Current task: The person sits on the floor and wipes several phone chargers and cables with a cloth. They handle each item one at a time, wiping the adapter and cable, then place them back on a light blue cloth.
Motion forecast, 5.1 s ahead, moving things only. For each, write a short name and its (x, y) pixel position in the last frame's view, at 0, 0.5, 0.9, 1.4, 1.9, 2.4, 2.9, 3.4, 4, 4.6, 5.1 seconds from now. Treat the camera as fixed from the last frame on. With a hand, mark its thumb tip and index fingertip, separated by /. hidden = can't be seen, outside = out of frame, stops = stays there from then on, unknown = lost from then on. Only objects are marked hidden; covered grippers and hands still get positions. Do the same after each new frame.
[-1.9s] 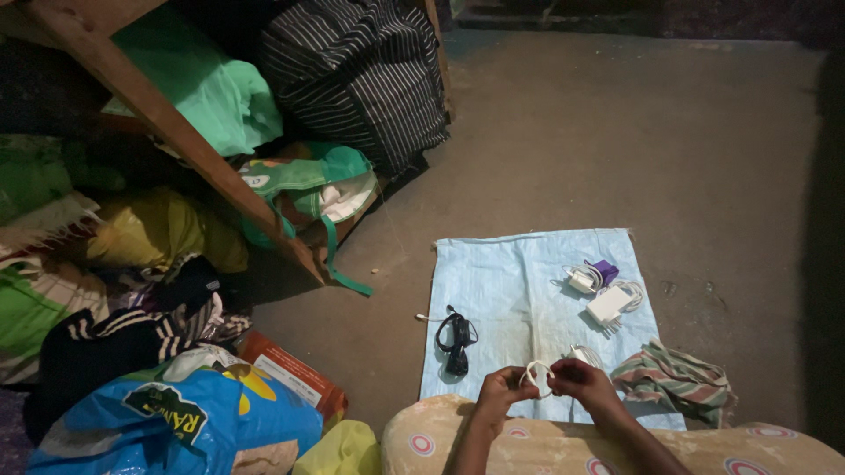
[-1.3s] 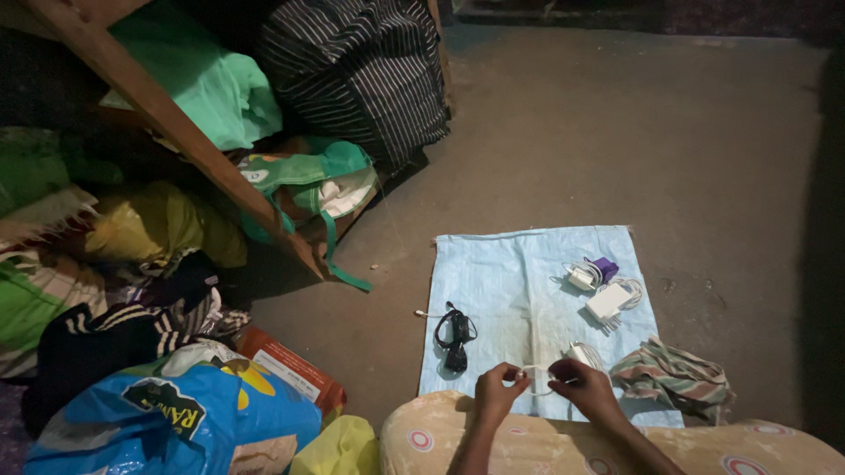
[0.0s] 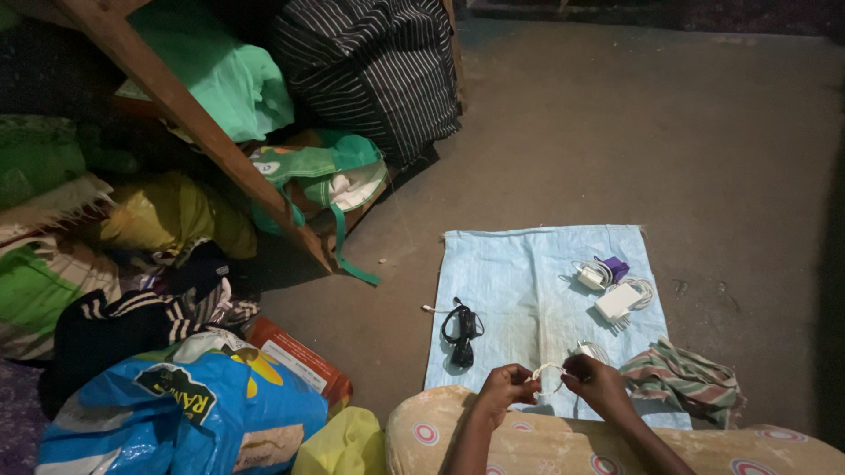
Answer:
short coiled white cable: (549, 377) (545, 374) (548, 370) (550, 363) (530, 342) (442, 308) (441, 301) (444, 315) stops
white charger with long cable: (588, 351) (588, 351) (588, 351) (588, 351) (588, 351) (588, 351) (588, 351) (584, 340) (507, 361) (491, 356) (507, 358)
green and pink striped rag: (684, 383) (684, 383) (684, 383) (684, 383) (684, 383) (684, 383) (648, 352) (675, 366) stops
left hand: (535, 384)/(532, 381) (535, 376)/(531, 379) (521, 366)/(525, 373) (523, 366)/(527, 367) (516, 354)/(517, 356) (449, 313)/(446, 322) (469, 320)/(457, 308) (609, 354)/(568, 335) (488, 352)/(496, 346) (480, 344)/(485, 338) (509, 354)/(504, 342)
right hand: (563, 378)/(568, 367) (564, 379)/(562, 371) (573, 366)/(574, 360) (577, 359)/(582, 351) (554, 356)/(558, 347) (571, 343)/(571, 335) (658, 337)/(658, 323) (638, 349)/(641, 329) (538, 379)/(529, 362) (536, 368)/(532, 360) (540, 363)/(541, 357)

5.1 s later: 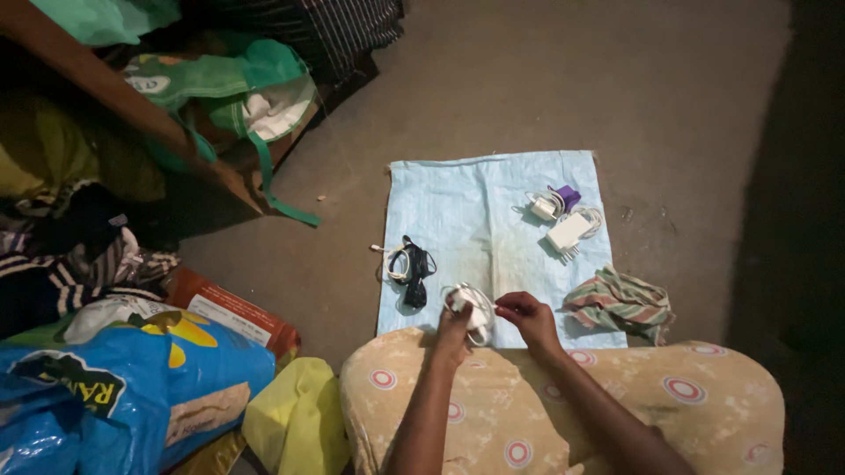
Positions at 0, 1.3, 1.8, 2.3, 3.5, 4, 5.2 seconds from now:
white charger with long cable: (469, 310) (501, 344) (475, 317) (402, 313) (473, 327) (444, 328) (472, 328)
green and pink striped rag: (621, 305) (621, 305) (621, 305) (621, 305) (621, 305) (639, 326) (464, 343)
left hand: (470, 303)/(464, 291) (508, 350)/(501, 318) (472, 312)/(472, 300) (417, 303)/(398, 301) (463, 310)/(458, 302) (423, 312)/(436, 294) (461, 339)/(479, 330)
right hand: (500, 311)/(501, 304) (535, 298)/(531, 292) (550, 291)/(550, 287) (592, 274)/(595, 268) (562, 305)/(577, 276) (589, 316)/(605, 310) (480, 346)/(484, 327)

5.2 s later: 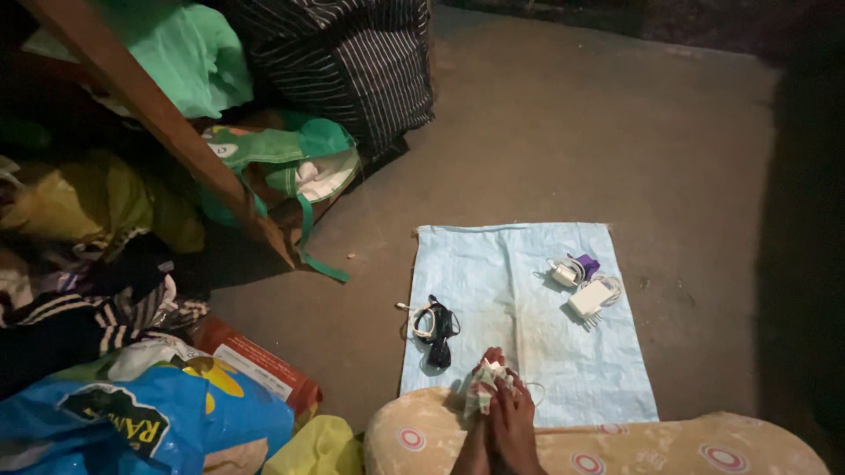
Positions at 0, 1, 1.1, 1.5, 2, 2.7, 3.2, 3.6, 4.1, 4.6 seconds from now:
white charger with long cable: (492, 375) (503, 382) (495, 382) (500, 385) (463, 355) (454, 350) (379, 341) (411, 353) (459, 366) (503, 367)
green and pink striped rag: (486, 389) (525, 377) (502, 390) (505, 359) (485, 375) (520, 385) (571, 372) (643, 315) (620, 357) (567, 451)
left hand: (474, 390)/(492, 381) (485, 365)/(499, 361) (487, 364)/(501, 358) (493, 363)/(500, 353) (466, 343)/(453, 338) (449, 329)/(434, 332) (370, 322)/(357, 332) (401, 337)/(380, 337) (446, 344)/(442, 349) (493, 348)/(482, 348)
right hand: (494, 397)/(498, 378) (532, 366)/(514, 381) (518, 379)/(506, 376) (510, 365)/(504, 357) (484, 387)/(487, 362) (522, 391)/(519, 372) (575, 382)/(564, 356) (663, 315)/(645, 307) (606, 340)/(586, 322) (536, 388)/(523, 358)

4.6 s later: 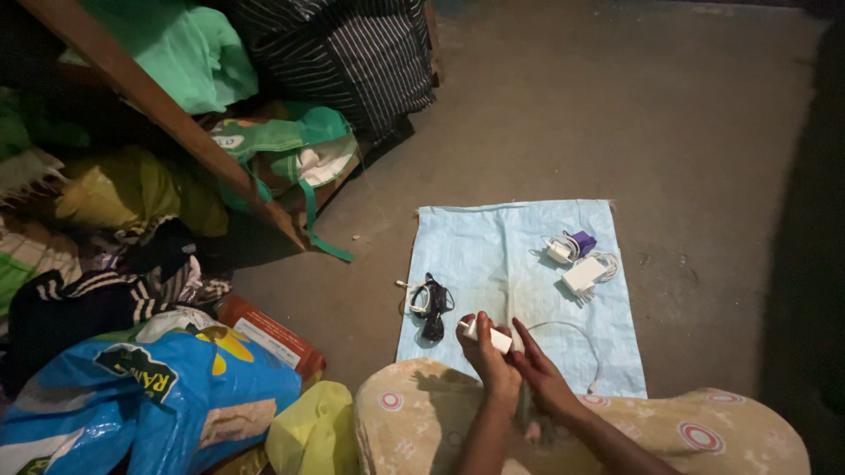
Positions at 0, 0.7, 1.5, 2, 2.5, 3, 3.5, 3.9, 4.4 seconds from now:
white charger with long cable: (490, 336) (381, 319) (340, 320) (532, 336) (479, 339) (467, 343) (437, 340) (438, 332) (497, 315)
green and pink striped rag: (531, 409) (612, 393) (652, 324) (568, 350) (525, 348) (584, 310) (665, 296) (602, 280) (598, 305)
left hand: (479, 318)/(472, 319) (360, 300)/(369, 306) (338, 304)/(327, 304) (550, 355)/(536, 326) (499, 335)/(497, 314) (486, 345)/(476, 336) (447, 324)/(441, 324) (455, 322)/(436, 320) (498, 299)/(491, 297)
right hand: (516, 355)/(508, 328) (577, 355)/(564, 339) (649, 300)/(646, 286) (559, 312)/(562, 305) (556, 338)/(552, 298) (657, 298)/(651, 283) (652, 280)/(649, 268) (624, 281)/(653, 272) (577, 305)/(588, 274)

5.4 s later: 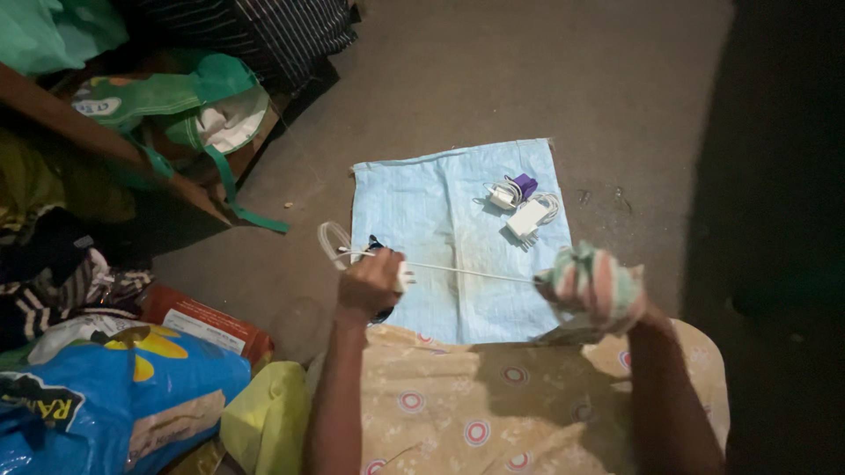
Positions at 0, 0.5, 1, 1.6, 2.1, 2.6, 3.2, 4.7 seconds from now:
white charger with long cable: (397, 276) (351, 274) (442, 313) (457, 318) (436, 306) (458, 316) (442, 321) (454, 335)
green and pink striped rag: (591, 289) (656, 280) (583, 266) (520, 290) (489, 308) (500, 311) (493, 303) (507, 310)
left hand: (393, 268)/(397, 260) (345, 274)/(344, 257) (449, 333)/(443, 288) (470, 322)/(456, 299) (455, 309)/(437, 288) (476, 324)/(462, 298) (452, 307)/(447, 295) (450, 307)/(455, 314)
right hand: (577, 270)/(569, 262) (638, 254)/(617, 254) (561, 261)/(562, 244) (509, 284)/(507, 275) (482, 268)/(480, 271) (473, 315)/(462, 292) (467, 307)/(467, 280) (501, 273)/(482, 301)

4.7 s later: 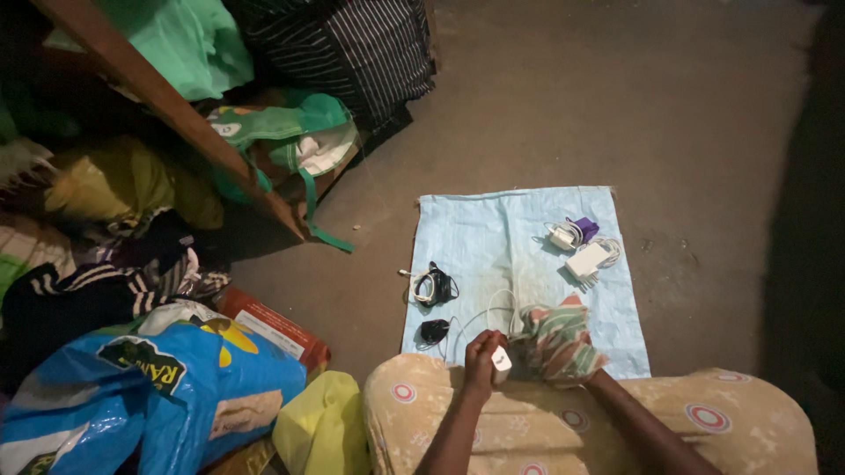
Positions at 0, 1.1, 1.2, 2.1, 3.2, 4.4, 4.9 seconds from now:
white charger with long cable: (500, 362) (505, 371) (504, 370) (505, 373) (480, 347) (414, 325) (372, 330)
green and pink striped rag: (558, 340) (552, 352) (551, 351) (555, 351) (550, 311) (595, 322) (595, 322)
left hand: (498, 333)/(503, 340) (509, 346)/(510, 349) (509, 347)/(512, 350) (511, 352)/(512, 351) (482, 325)/(479, 320) (414, 326)/(412, 313) (370, 333)/(372, 318)
right hand: (555, 304)/(532, 329) (535, 326)/(526, 334) (536, 325)/(527, 333) (532, 312)/(521, 318) (575, 302)/(564, 304) (584, 304)/(581, 292) (765, 277)/(753, 275)

